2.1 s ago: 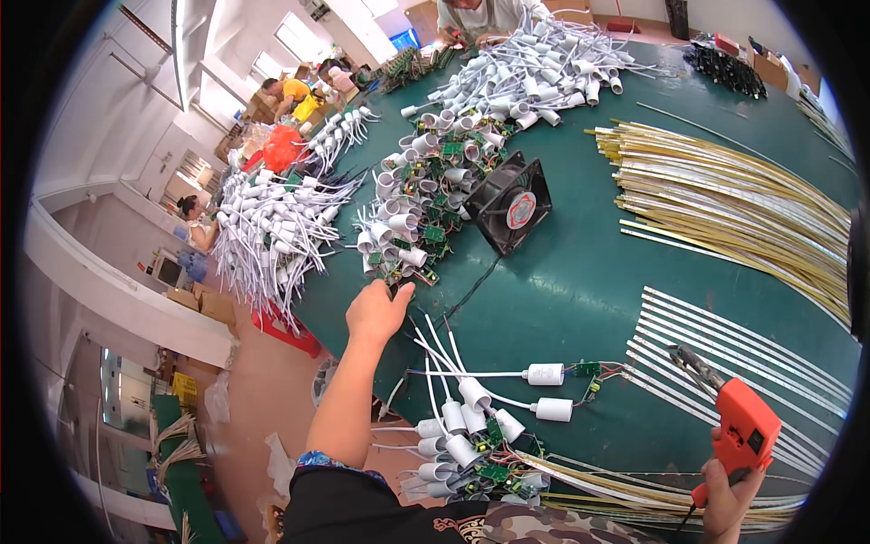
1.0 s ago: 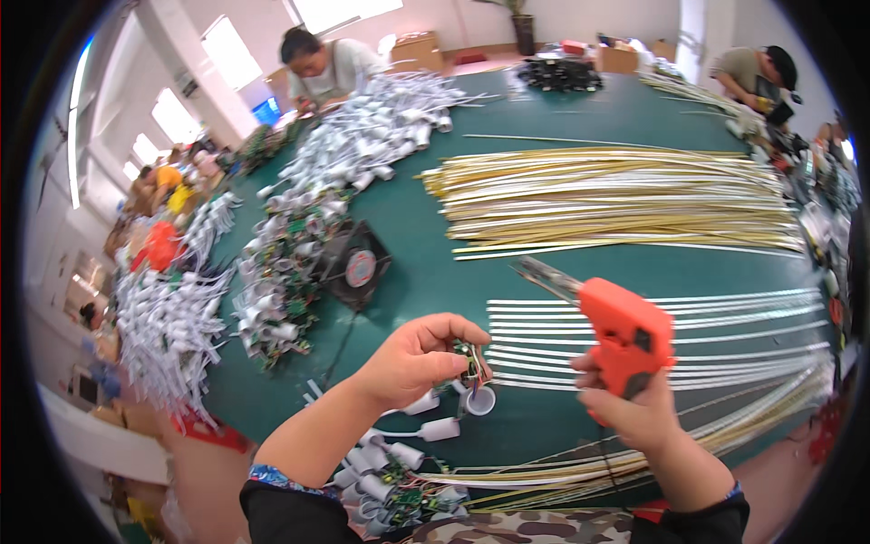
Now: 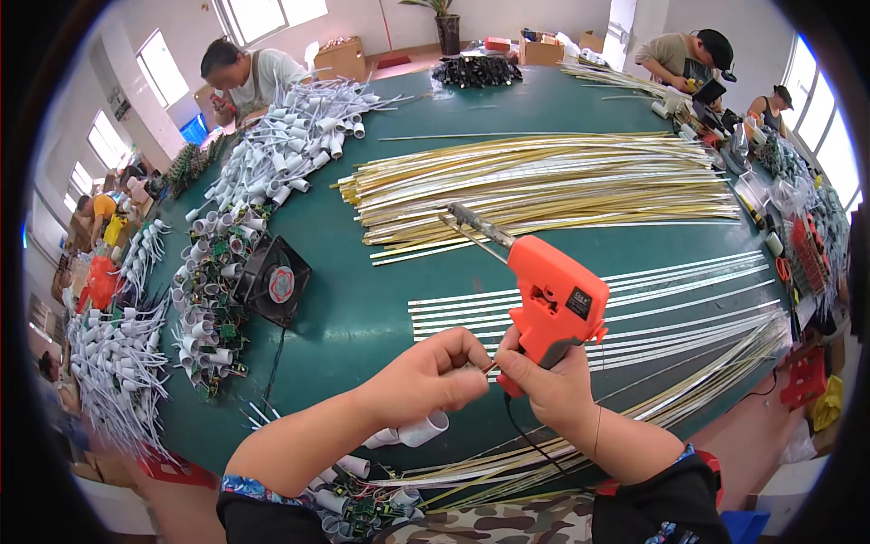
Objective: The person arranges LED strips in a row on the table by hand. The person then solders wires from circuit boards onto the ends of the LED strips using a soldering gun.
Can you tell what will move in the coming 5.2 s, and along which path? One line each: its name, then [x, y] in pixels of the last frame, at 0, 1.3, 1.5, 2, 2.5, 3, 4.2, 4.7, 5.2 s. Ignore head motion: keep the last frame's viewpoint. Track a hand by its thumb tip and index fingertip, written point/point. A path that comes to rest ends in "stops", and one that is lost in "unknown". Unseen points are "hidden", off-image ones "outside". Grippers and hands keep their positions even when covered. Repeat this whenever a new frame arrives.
orange soldering gun: [552, 292] [602, 324] [583, 330] [562, 338] [561, 340] [574, 339] [506, 394] [518, 387] [521, 387]
white socket with circuit board and wires: [423, 428] [354, 409] stops
left hand: [484, 375]/[484, 368] [398, 362]/[391, 357] [399, 361]/[397, 356] [403, 373]/[399, 369] [396, 362]/[393, 362] [404, 369]/[402, 367] stops
right hand: [501, 356]/[508, 347] [558, 388]/[561, 357] [548, 394]/[548, 365] [539, 400]/[535, 372] [537, 401]/[533, 373] [549, 403]/[542, 360] [509, 437]/[500, 391] [515, 434]/[511, 384] [517, 433]/[514, 384]

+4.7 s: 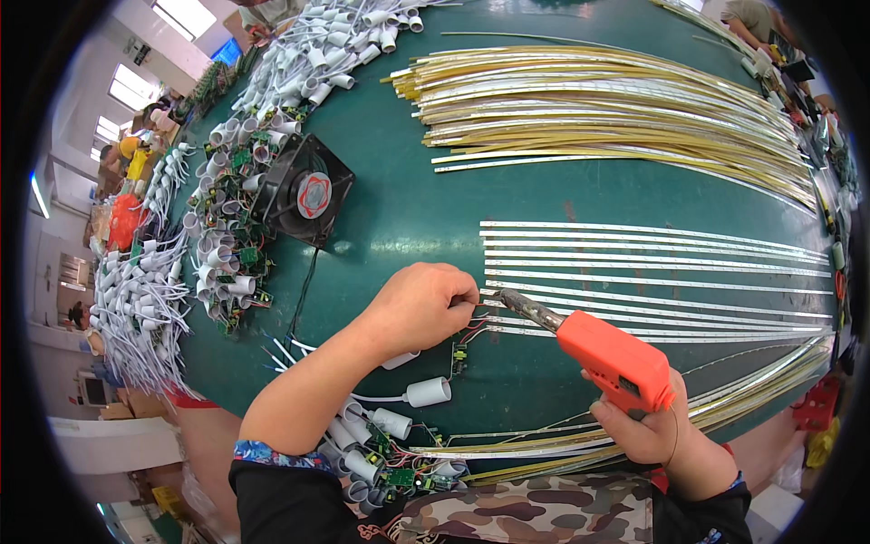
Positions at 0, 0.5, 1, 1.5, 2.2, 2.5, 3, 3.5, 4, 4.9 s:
orange soldering gun: [609, 356] [612, 356] [617, 351] [618, 349] [620, 345] [618, 344] [597, 350] [599, 351] [612, 349] [624, 343]
left hand: [466, 307]/[467, 303] [465, 306]/[467, 303] [454, 306]/[467, 294] [467, 326]/[473, 316] [467, 305]/[468, 300] [469, 306]/[472, 301] [471, 305]/[466, 289] [470, 303]/[465, 290] [470, 303]/[465, 290] [455, 296]/[463, 287]
right hand: [594, 413]/[603, 352] [596, 412]/[606, 351] [599, 410]/[606, 359] [602, 408]/[608, 362] [603, 406]/[610, 355] [603, 398]/[611, 346] [585, 404]/[591, 348] [586, 407]/[592, 355] [596, 406]/[603, 357] [606, 400]/[613, 352]

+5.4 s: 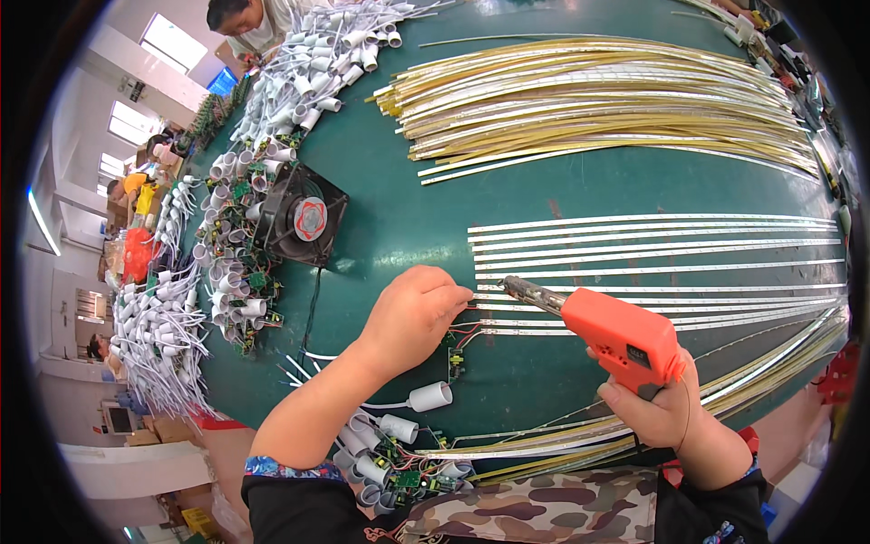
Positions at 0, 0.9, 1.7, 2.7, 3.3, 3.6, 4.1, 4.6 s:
orange soldering gun: [617, 335] [593, 345] [602, 349] [660, 305] [660, 307] [658, 308] [656, 307] [585, 300]
white socket with circuit board and wires: hidden hidden hidden hidden [238, 335] [241, 332] [255, 345] [470, 390]
left hand: [461, 308]/[466, 295] [456, 316]/[469, 309] [456, 317]/[471, 310] [248, 358]/[240, 338] [250, 363]/[250, 342] [257, 356]/[251, 339] [246, 336]/[236, 337] [505, 329]/[520, 307]
right hand: [603, 392]/[609, 342] [586, 401]/[588, 345] [593, 405]/[593, 357] [647, 366]/[654, 306] [649, 368]/[656, 303] [648, 371]/[657, 302] [649, 368]/[655, 300] [563, 358]/[618, 243]

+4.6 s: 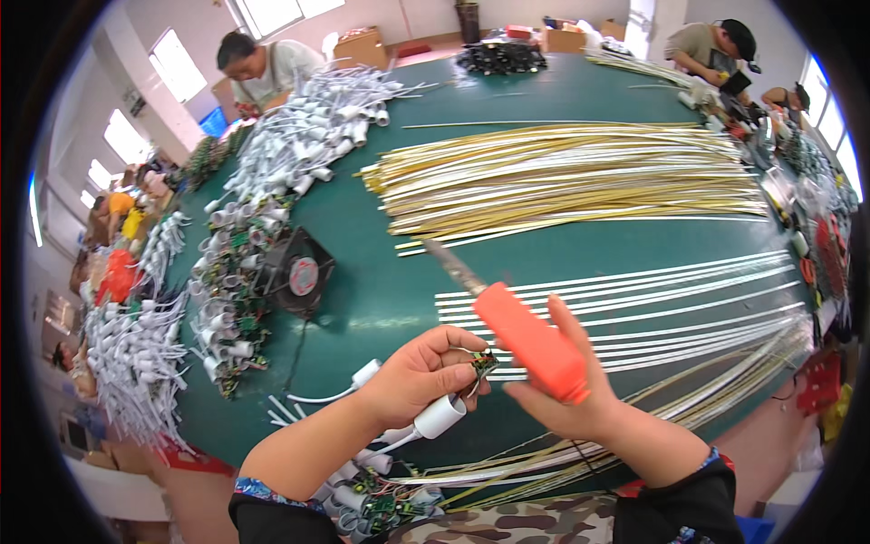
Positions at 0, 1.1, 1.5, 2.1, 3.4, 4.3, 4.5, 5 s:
orange soldering gun: [527, 340] [511, 344] [558, 309] [612, 275] [547, 309] [551, 306] [545, 310] [574, 288]
white socket with circuit board and wires: [439, 415] [468, 409] [465, 408] [455, 401] [478, 395] [467, 407] [468, 411] hidden
left hand: [466, 366]/[478, 350] [496, 379]/[495, 336] [493, 379]/[496, 348] [496, 376]/[484, 333] [484, 377]/[486, 366] [496, 378]/[493, 344] [507, 377]/[499, 344] [500, 363]/[507, 352]
right hand: [514, 389]/[549, 296] [513, 377]/[519, 318] [523, 364]/[530, 337] [556, 336]/[566, 313] [517, 369]/[531, 331] [522, 361]/[531, 322] [528, 355]/[539, 319] [533, 345]/[543, 332]

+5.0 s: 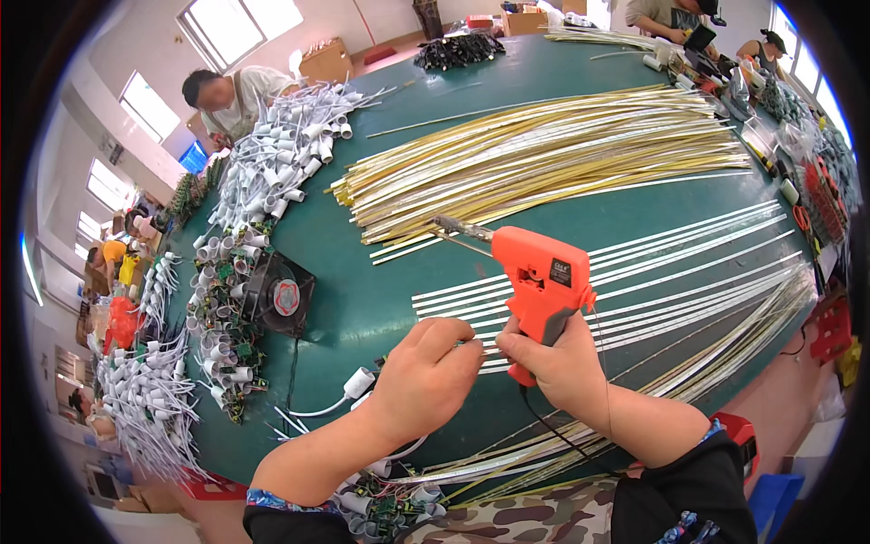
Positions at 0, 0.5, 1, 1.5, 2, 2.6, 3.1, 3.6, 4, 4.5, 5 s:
orange soldering gun: [538, 275] [595, 258] [564, 319] [518, 370] [514, 372] [520, 367] [522, 363] [529, 357] [528, 355] [512, 364] [511, 365]
left hand: [475, 359]/[477, 348] [297, 298]/[307, 278] [402, 354]/[414, 348] [401, 357]/[415, 350] [399, 359]/[414, 353] [400, 357]/[415, 352] [404, 358]/[414, 349] [399, 350]/[399, 344] [404, 354]/[409, 347] [405, 356]/[414, 351] [404, 357]/[415, 351]
right hand: [503, 338]/[512, 323] [550, 331]/[554, 318] [554, 379]/[545, 330] [520, 414]/[512, 383] [519, 418]/[505, 379] [523, 415]/[512, 379] [522, 408]/[516, 373] [527, 404]/[523, 368] [527, 404]/[522, 365] [515, 408]/[507, 366] [517, 411]/[506, 372]

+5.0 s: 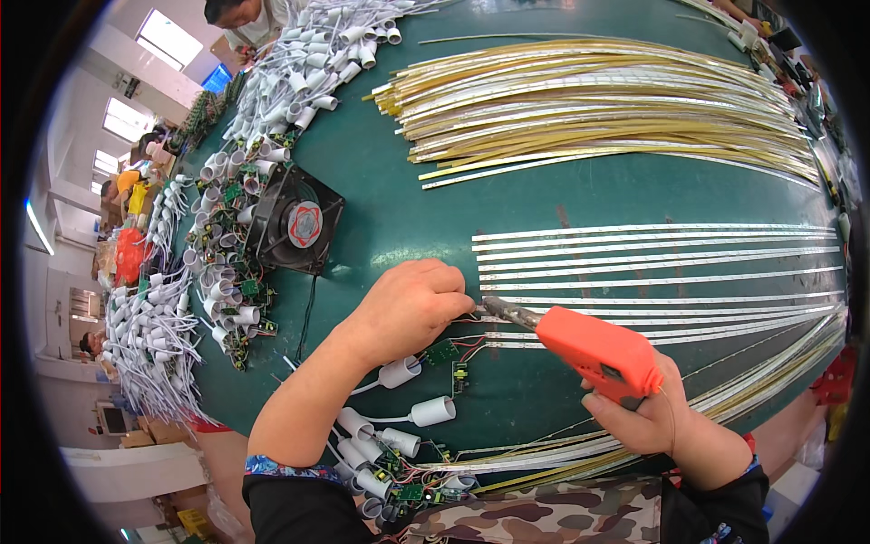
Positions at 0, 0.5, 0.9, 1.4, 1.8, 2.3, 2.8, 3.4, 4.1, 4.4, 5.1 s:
orange soldering gun: [593, 350] [607, 345] [609, 348] [596, 350] [592, 354] [599, 353] [603, 352] [605, 353] [647, 327] [659, 308] [660, 309]
white socket with circuit board and wires: hidden hidden hidden hidden hidden hidden hidden hidden [214, 345] [214, 345] [187, 379]
left hand: [451, 313]/[467, 307] [453, 312]/[468, 307] [459, 315]/[468, 308] [457, 317]/[471, 312] [463, 318]/[469, 313] [462, 320]/[468, 315] [462, 319]/[464, 315] [461, 318]/[467, 313] [462, 324]/[465, 316] [220, 361]/[208, 355] [198, 386]/[187, 389]
right hand: [589, 406]/[587, 358] [596, 402]/[598, 356] [600, 405]/[601, 356] [590, 405]/[592, 348] [589, 410]/[586, 353] [592, 411]/[593, 353] [592, 411]/[592, 349] [595, 413]/[594, 354] [638, 385]/[642, 324] [643, 365]/[653, 306] [645, 365]/[653, 307]

